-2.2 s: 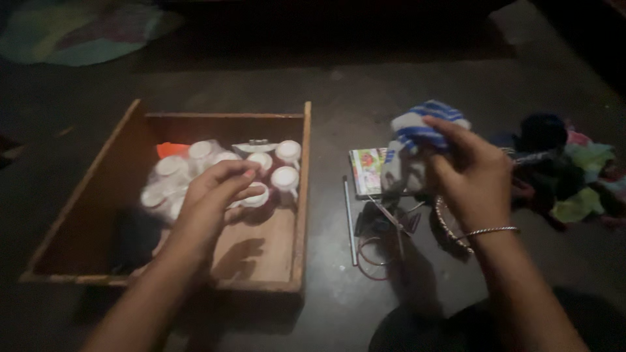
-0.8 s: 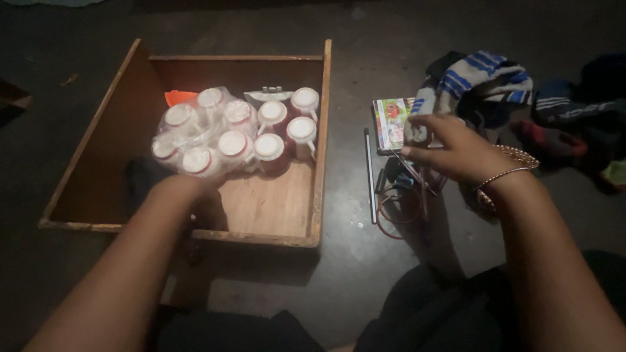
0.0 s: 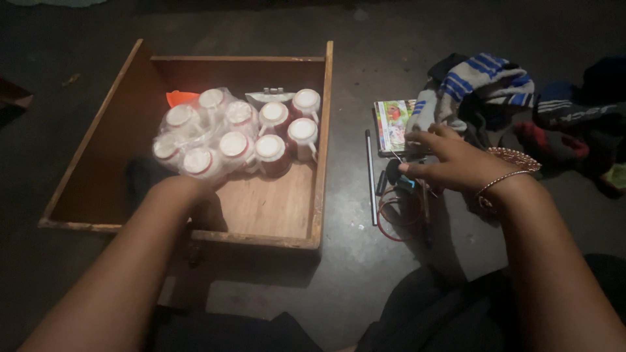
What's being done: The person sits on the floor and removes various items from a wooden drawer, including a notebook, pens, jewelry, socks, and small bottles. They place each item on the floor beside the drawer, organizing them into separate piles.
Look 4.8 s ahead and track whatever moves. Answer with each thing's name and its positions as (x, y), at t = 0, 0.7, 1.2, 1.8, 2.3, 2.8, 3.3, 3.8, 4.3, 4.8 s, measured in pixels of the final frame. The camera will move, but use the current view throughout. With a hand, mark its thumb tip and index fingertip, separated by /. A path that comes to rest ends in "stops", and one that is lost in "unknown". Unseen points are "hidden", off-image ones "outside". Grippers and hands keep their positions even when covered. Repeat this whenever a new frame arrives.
small black tube: hidden hidden hidden hidden hidden hidden hidden (290, 178) (377, 155) (388, 126)
small dark cosmetic bottle: hidden hidden hidden hidden hidden hidden hidden (296, 158) (299, 145) (302, 133)
left hand: (221, 227)/(208, 225) (230, 226)/(218, 224) (221, 226)/(207, 224) (213, 225)/(198, 224) (215, 227)/(200, 226) (215, 225)/(198, 223) (206, 212)/(189, 213) (300, 140)/(300, 142) (311, 116)/(317, 107) (291, 110)/(299, 93)
right hand: (402, 169)/(416, 138) (399, 152)/(408, 127) (397, 160)/(404, 134) (397, 162)/(404, 136) (394, 162)/(403, 138) (404, 131)/(411, 114) (418, 105)/(402, 106) (354, 166)/(334, 172) (383, 141)/(364, 139) (400, 128)/(378, 122)

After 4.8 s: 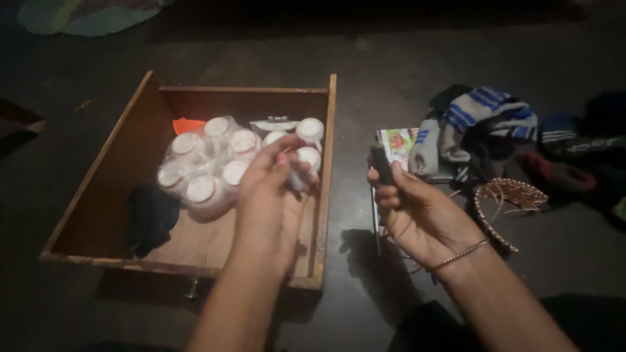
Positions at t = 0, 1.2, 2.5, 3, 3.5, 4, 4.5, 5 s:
small black tube: (382, 168) (377, 183) (387, 208) (388, 195) (385, 178) (373, 199) (376, 183) (381, 188)
small dark cosmetic bottle: (296, 176) hidden (377, 202) (377, 200) (338, 177) (331, 182) (335, 178) (341, 186)
left hand: (285, 154)/(294, 137) (359, 183)/(349, 195) (405, 243)/(386, 175) (394, 231)/(382, 174) (357, 178)/(359, 164) (366, 176)/(354, 183) (356, 176)/(358, 175) (371, 189)/(359, 184)
right hand: (395, 171)/(373, 163) (390, 170)/(384, 178) (388, 183)/(369, 183) (394, 179)/(371, 184) (392, 176)/(375, 180) (375, 196)/(363, 198) (391, 183)/(382, 175) (385, 190)/(378, 176)

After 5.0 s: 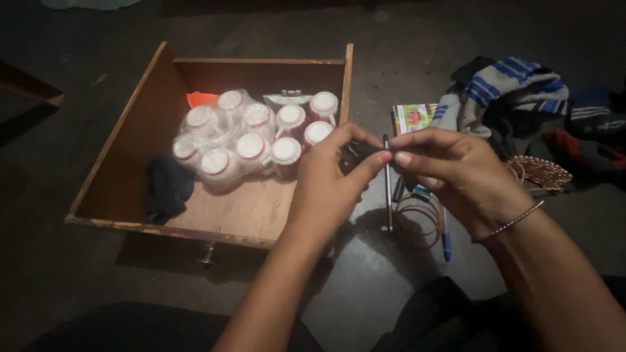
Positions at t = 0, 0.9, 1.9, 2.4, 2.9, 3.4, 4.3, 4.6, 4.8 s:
small black tube: (398, 156) (396, 155) (400, 151) (447, 151) (447, 153) (391, 153) hidden hidden hidden
small dark cosmetic bottle: (356, 154) (355, 152) (358, 152) (346, 154) (356, 151) (383, 167) hidden hidden hidden
left hand: (389, 156)/(375, 152) (387, 151)/(369, 151) (389, 152)/(376, 153) (379, 149)/(370, 155) (372, 148)/(378, 148) (407, 195)/(394, 115) (193, 197)/(173, 186) (176, 198)/(162, 200) (185, 191)/(133, 159)
right hand: (403, 158)/(395, 145) (409, 150)/(394, 145) (409, 151)/(396, 145) (471, 156)/(458, 141) (458, 163)/(457, 146) (393, 167)/(385, 177) (451, 162)/(453, 154) (431, 159)/(429, 151) (419, 152)/(420, 146)

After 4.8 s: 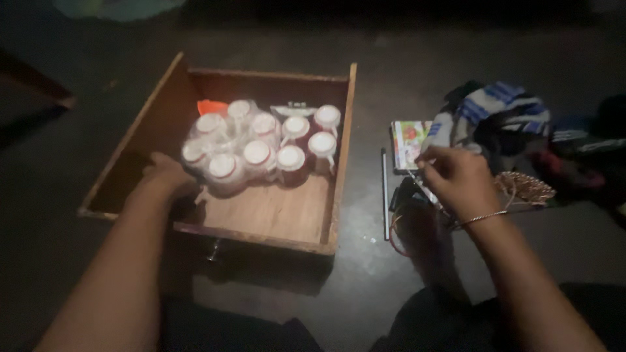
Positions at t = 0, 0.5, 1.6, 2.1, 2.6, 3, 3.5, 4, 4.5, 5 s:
dark navy sock: (186, 191) (175, 158) (477, 198) (454, 187) stops
plastic-wrapped pack of cups: (232, 148) (232, 148) (232, 148) (234, 133) (240, 135) (241, 140) (242, 139) (240, 137) (236, 134) (236, 134)
red and white cup: (291, 164) (291, 164) (291, 164) (291, 164) (291, 164) (291, 164) (291, 164) (291, 164) (301, 176) (298, 161)
left hand: (198, 191)/(151, 158) (174, 143)/(128, 123) (332, 170)/(300, 136) (271, 182)/(241, 138) (269, 179)/(242, 139) (282, 183)/(245, 139) (285, 179)/(257, 139) (285, 181)/(255, 125) (303, 195)/(303, 146) (301, 175)/(294, 136)
right hand: (421, 165)/(422, 160) (425, 142)/(417, 141) (470, 190)/(484, 171) (442, 186)/(449, 169) (432, 191)/(438, 169) (429, 190)/(439, 174) (423, 193)/(435, 177) (421, 191)/(432, 172) stops

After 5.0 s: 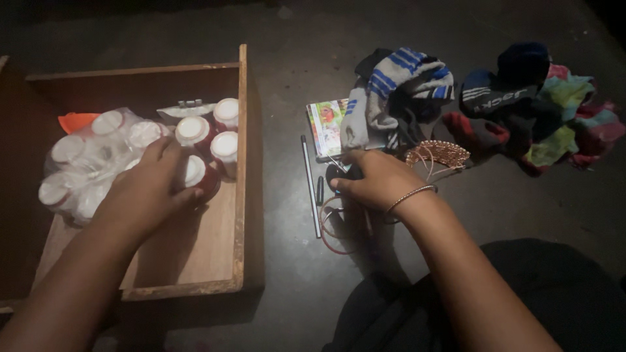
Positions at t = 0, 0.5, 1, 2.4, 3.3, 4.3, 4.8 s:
red and white cup: (197, 176) (174, 153) (161, 148) (197, 184) (193, 174) (200, 186) (182, 162)
left hand: (200, 194)/(182, 148) (168, 154)/(166, 144) (140, 123)/(164, 142) (193, 161)/(176, 196) (179, 157)/(172, 141) (207, 204)/(175, 171) (215, 195)/(140, 126)
right hand: (337, 183)/(349, 159) (338, 184)/(343, 161) (337, 183)/(349, 164) (332, 183)/(342, 163) (329, 183)/(344, 153) (331, 182)/(345, 157) (312, 147)/(310, 112)

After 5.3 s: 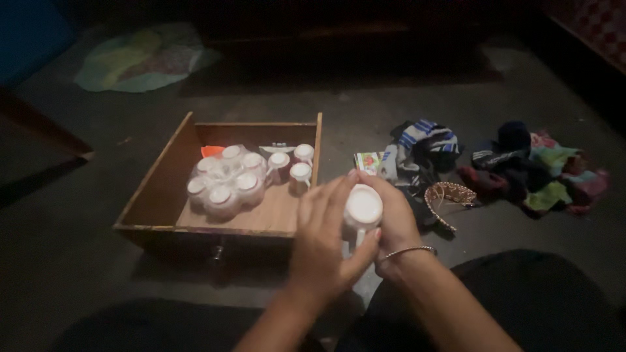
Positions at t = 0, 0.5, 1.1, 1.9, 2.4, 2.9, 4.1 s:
red and white cup: (363, 209) (349, 206) (519, 181) (473, 215) (447, 207) stops
red and white cup: (300, 176) (300, 176) (300, 176) (300, 176) (300, 176) (294, 169) (292, 146)
left hand: (377, 232)/(350, 169) (358, 240)/(335, 158) (336, 218)/(314, 166) (324, 218)/(305, 169) (295, 180)/(284, 159) (286, 200)/(287, 159) (268, 147)/(281, 146)
right hand: (367, 172)/(347, 181) (343, 197)/(331, 179) (498, 203)/(525, 179) (459, 220)/(485, 207) (453, 183)/(474, 184) (452, 184)/(461, 187) (494, 151)/(484, 155)

